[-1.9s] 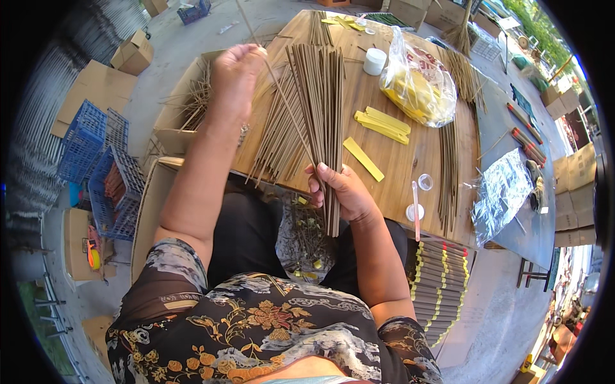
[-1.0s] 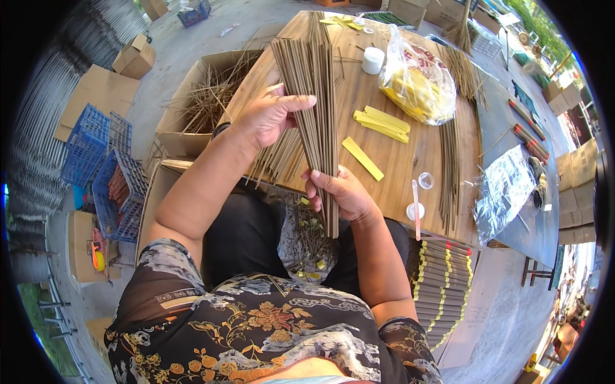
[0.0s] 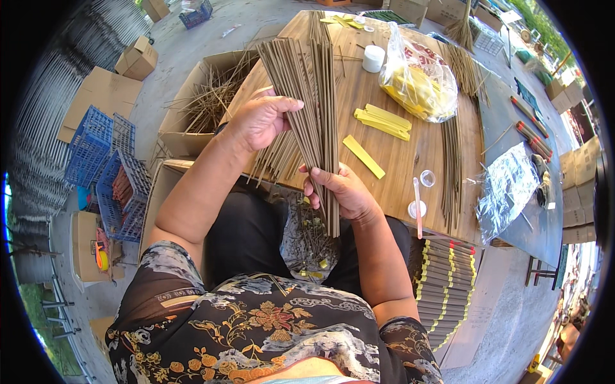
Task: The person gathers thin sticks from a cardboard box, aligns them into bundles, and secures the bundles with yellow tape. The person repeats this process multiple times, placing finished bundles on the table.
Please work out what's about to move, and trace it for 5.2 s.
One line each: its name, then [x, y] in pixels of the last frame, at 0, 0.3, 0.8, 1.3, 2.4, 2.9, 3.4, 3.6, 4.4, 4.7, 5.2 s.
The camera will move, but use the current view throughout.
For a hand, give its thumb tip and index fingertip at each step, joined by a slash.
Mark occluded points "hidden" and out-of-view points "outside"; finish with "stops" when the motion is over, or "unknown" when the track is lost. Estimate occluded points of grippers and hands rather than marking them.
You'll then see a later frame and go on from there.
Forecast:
bundle of thin brown sticks: [315, 134] [322, 133] [321, 133] [316, 138] [335, 142] [337, 142] [339, 132] [320, 145] [326, 102] [310, 141] [279, 168]
small bunch of thin brown sticks: hidden hidden hidden hidden [309, 145] [273, 118] hidden hidden hidden hidden hidden
left hand: [297, 101]/[306, 87] [294, 101]/[302, 92] [296, 105]/[302, 102] [314, 108]/[326, 111] [321, 120]/[318, 117] [289, 102]/[287, 87] [309, 87]/[311, 91] [322, 97]/[341, 102] [362, 109]/[356, 102] [330, 83]/[329, 98] [289, 113]/[289, 134]
right hand: [316, 169]/[304, 172] [320, 165]/[307, 166] [319, 165]/[309, 167] [315, 170]/[303, 174] [325, 157]/[318, 154] [320, 150]/[314, 159] [320, 148]/[316, 153] [305, 170]/[307, 179] [317, 147]/[333, 134] [303, 184]/[307, 187] [281, 214]/[291, 215]

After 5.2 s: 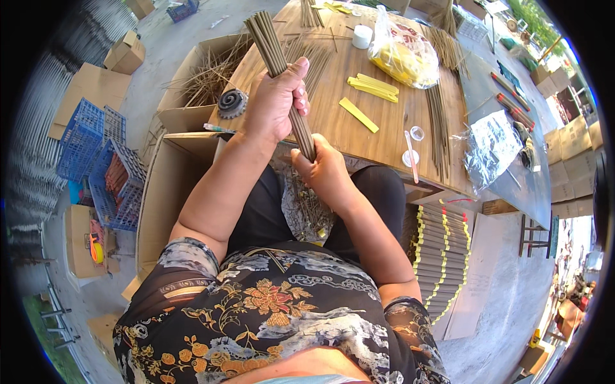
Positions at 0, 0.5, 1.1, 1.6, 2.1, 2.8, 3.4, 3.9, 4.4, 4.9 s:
bundle of thin brown sticks: [291, 108] [281, 144] [272, 144] [264, 143] [262, 154] [205, 133] [242, 126] [241, 125] [238, 127] [243, 129]
left hand: [303, 60]/[302, 77] [282, 80]/[280, 100] [269, 86]/[270, 111] [260, 88]/[259, 110] [253, 99]/[257, 118] [174, 97]/[186, 116] [235, 104]/[245, 120] stops
right hand: [292, 152]/[299, 155] [281, 184]/[286, 188] [272, 187]/[284, 191] [274, 182]/[288, 184] [261, 190]/[276, 195] [294, 182]/[300, 180] [309, 94]/[322, 101] [298, 87]/[302, 94] [251, 15]/[252, 18] [298, 91]/[311, 93]

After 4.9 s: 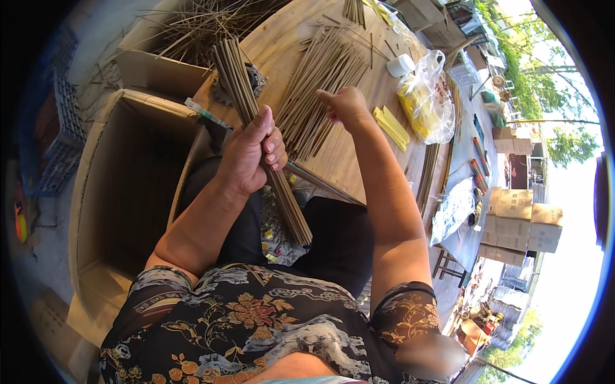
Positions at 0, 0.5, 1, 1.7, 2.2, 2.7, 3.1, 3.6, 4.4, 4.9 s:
bundle of thin brown sticks: [264, 146] [266, 153] [270, 156] [271, 156] [272, 158] [271, 155] [272, 155] [277, 161] [403, 116] [397, 113]
single thin brown stick: hidden hidden hidden hidden hidden [340, 120] [348, 122] [323, 188] hidden hidden
left hand: [261, 105]/[266, 133] [263, 103]/[268, 129] [265, 105]/[272, 129] [267, 105]/[270, 126] [272, 108]/[272, 131] [271, 107]/[272, 129] [270, 108]/[273, 130] [271, 107]/[276, 132] [427, 151]/[418, 149] [425, 145]/[415, 141]
right hand: [318, 95]/[333, 106] [350, 96]/[351, 98] [298, 183]/[302, 171] [330, 131]/[338, 138] [335, 125]/[338, 135] [335, 125]/[340, 133] [344, 126]/[348, 136] [328, 189]/[332, 188] [355, 149]/[378, 129] [357, 141]/[369, 135]

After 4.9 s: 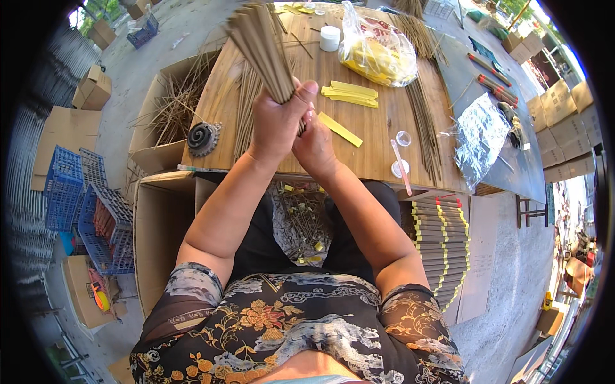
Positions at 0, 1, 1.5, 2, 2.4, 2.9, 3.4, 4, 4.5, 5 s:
bundle of thin brown sticks: [281, 84] [256, 208] [256, 216] [249, 203] [254, 228] [248, 206] [254, 213] [254, 212] [249, 209] [242, 196]
left hand: [311, 88]/[304, 93] [247, 154]/[251, 158] [234, 148]/[241, 166] [231, 147]/[237, 163] [212, 150]/[225, 169] [223, 148]/[229, 168] [223, 144]/[232, 158] [224, 140]/[231, 156] [222, 151]/[231, 174] [215, 142]/[222, 163]
right hand: [280, 127]/[291, 115] [259, 245]/[275, 240] [258, 253]/[273, 249] [264, 235]/[275, 234] [260, 258]/[273, 260] [256, 240]/[273, 233] [260, 241]/[275, 242] [257, 242]/[273, 243] [256, 239]/[269, 239] [260, 230]/[274, 226]

